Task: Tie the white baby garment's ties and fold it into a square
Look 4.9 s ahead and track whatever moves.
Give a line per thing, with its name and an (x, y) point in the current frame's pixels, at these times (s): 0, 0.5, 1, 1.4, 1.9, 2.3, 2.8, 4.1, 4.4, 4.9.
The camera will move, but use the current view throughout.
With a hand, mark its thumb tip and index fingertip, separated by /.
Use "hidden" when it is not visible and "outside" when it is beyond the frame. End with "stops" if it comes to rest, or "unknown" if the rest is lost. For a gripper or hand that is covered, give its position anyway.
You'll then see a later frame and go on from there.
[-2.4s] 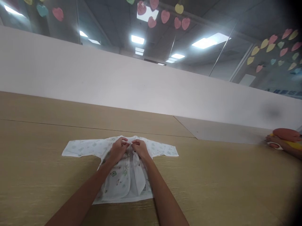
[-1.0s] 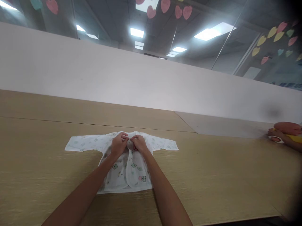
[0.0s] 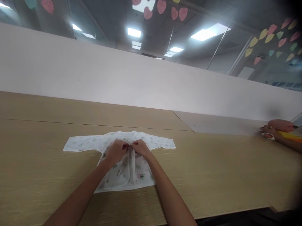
left hand: (126, 147)/(130, 147) (127, 146)/(129, 146) (126, 146)/(129, 146) (126, 146)/(129, 147) (127, 144)/(128, 146) (126, 144)/(127, 146) (126, 144)/(127, 145) (125, 148)/(127, 144) (126, 151)/(128, 149) (127, 160)/(128, 155)
right hand: (133, 147)/(134, 150) (132, 147)/(130, 148) (132, 146)/(130, 147) (132, 147)/(129, 147) (131, 147)/(129, 147) (131, 147)/(128, 146) (130, 146)/(129, 144) (130, 147)/(130, 150) (127, 155)/(132, 159) (133, 160)/(133, 161)

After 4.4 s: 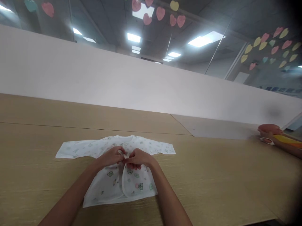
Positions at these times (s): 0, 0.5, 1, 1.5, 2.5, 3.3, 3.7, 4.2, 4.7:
left hand: (123, 157)/(126, 155) (124, 167)/(126, 161) (124, 166)/(126, 158) (126, 163)/(126, 156) (126, 158)/(121, 163) (123, 158)/(120, 162) (124, 157)/(120, 162) (122, 157)/(119, 160) (104, 142)/(104, 140)
right hand: (125, 161)/(130, 166) (130, 167)/(131, 168) (129, 165)/(130, 167) (126, 167)/(127, 168) (127, 168)/(130, 167) (126, 168)/(130, 168) (126, 168)/(131, 168) (126, 168)/(131, 168) (160, 144)/(157, 141)

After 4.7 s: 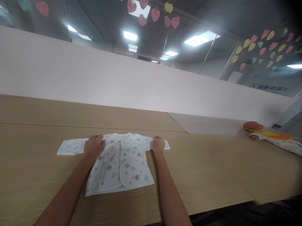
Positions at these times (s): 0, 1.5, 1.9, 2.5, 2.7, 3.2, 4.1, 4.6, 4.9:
white patterned baby shirt: (120, 161) (124, 147) (124, 146) (121, 146) (120, 145) (120, 145) (124, 145) (124, 142) (125, 145)
left hand: (103, 140)/(103, 138) (75, 140)/(71, 146) (75, 143)/(71, 140) (75, 143)/(74, 141) (76, 143)/(74, 141) (76, 143)/(75, 142) (117, 143)/(120, 139) (132, 152)/(135, 150) (104, 155)/(109, 152)
right hand: (155, 141)/(153, 138) (178, 152)/(174, 151) (174, 150)/(175, 150) (126, 144)/(124, 139) (126, 146)/(124, 141) (123, 146)/(121, 141) (131, 137)/(129, 138) (137, 136)/(136, 136) (149, 137)/(147, 138)

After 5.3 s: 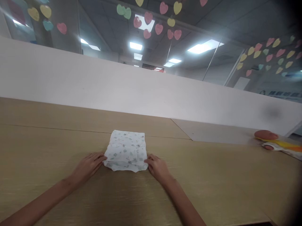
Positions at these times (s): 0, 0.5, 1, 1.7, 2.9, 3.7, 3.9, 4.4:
white patterned baby shirt: (126, 151) (128, 181) (125, 168) stops
left hand: (102, 161)/(106, 159) (87, 189)/(98, 182) (108, 148)/(111, 150) (109, 153)/(110, 149) (107, 153)/(108, 148) (107, 153)/(109, 152) stops
right hand: (151, 164)/(144, 162) (162, 186)/(157, 185) (147, 155)/(146, 157) (146, 155)/(147, 153) (146, 149)/(146, 152) (144, 151)/(145, 152) stops

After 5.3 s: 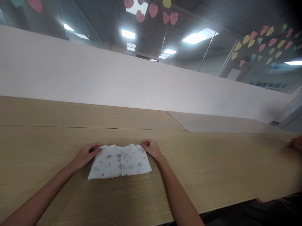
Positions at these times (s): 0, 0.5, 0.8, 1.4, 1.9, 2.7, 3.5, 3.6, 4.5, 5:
white patterned baby shirt: (120, 162) (120, 162) (120, 162) (120, 162) (120, 162) (120, 162) (120, 162) (120, 162) (123, 134) (122, 179)
left hand: (102, 148)/(104, 148) (102, 148)/(104, 148) (102, 149)/(104, 148) (102, 148)/(104, 148) (102, 149)/(105, 147) (102, 149)/(104, 148) (102, 149)/(104, 147) (102, 149)/(104, 148) (63, 102)/(63, 99) (81, 152)/(84, 149)
right hand: (141, 145)/(141, 145) (141, 144)/(142, 145) (141, 144)/(141, 145) (141, 144)/(142, 146) (141, 145)/(142, 146) (141, 145)/(141, 146) (141, 145)/(141, 146) (141, 145)/(141, 146) (182, 108)/(182, 112) (150, 148)/(151, 147)

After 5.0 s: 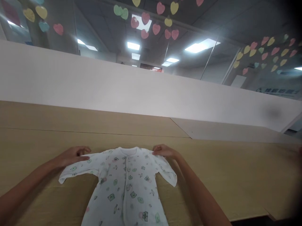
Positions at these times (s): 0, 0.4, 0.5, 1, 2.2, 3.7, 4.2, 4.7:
white patterned baby shirt: (126, 185) (125, 174) (124, 167) (123, 169) (124, 168) stops
left hand: (89, 157)/(91, 154) (84, 144)/(81, 144) (85, 142)/(82, 143) (124, 148)/(123, 150) (126, 151)/(128, 148) (125, 166)/(121, 171) (124, 166)/(122, 170) (126, 163)/(124, 168)
right hand: (153, 155)/(154, 154) (161, 150)/(166, 150) (160, 144)/(163, 145) (129, 147)/(129, 148) (130, 154)/(125, 154) (128, 171)/(131, 173) (128, 169)/(130, 171) (131, 168)/(132, 168)

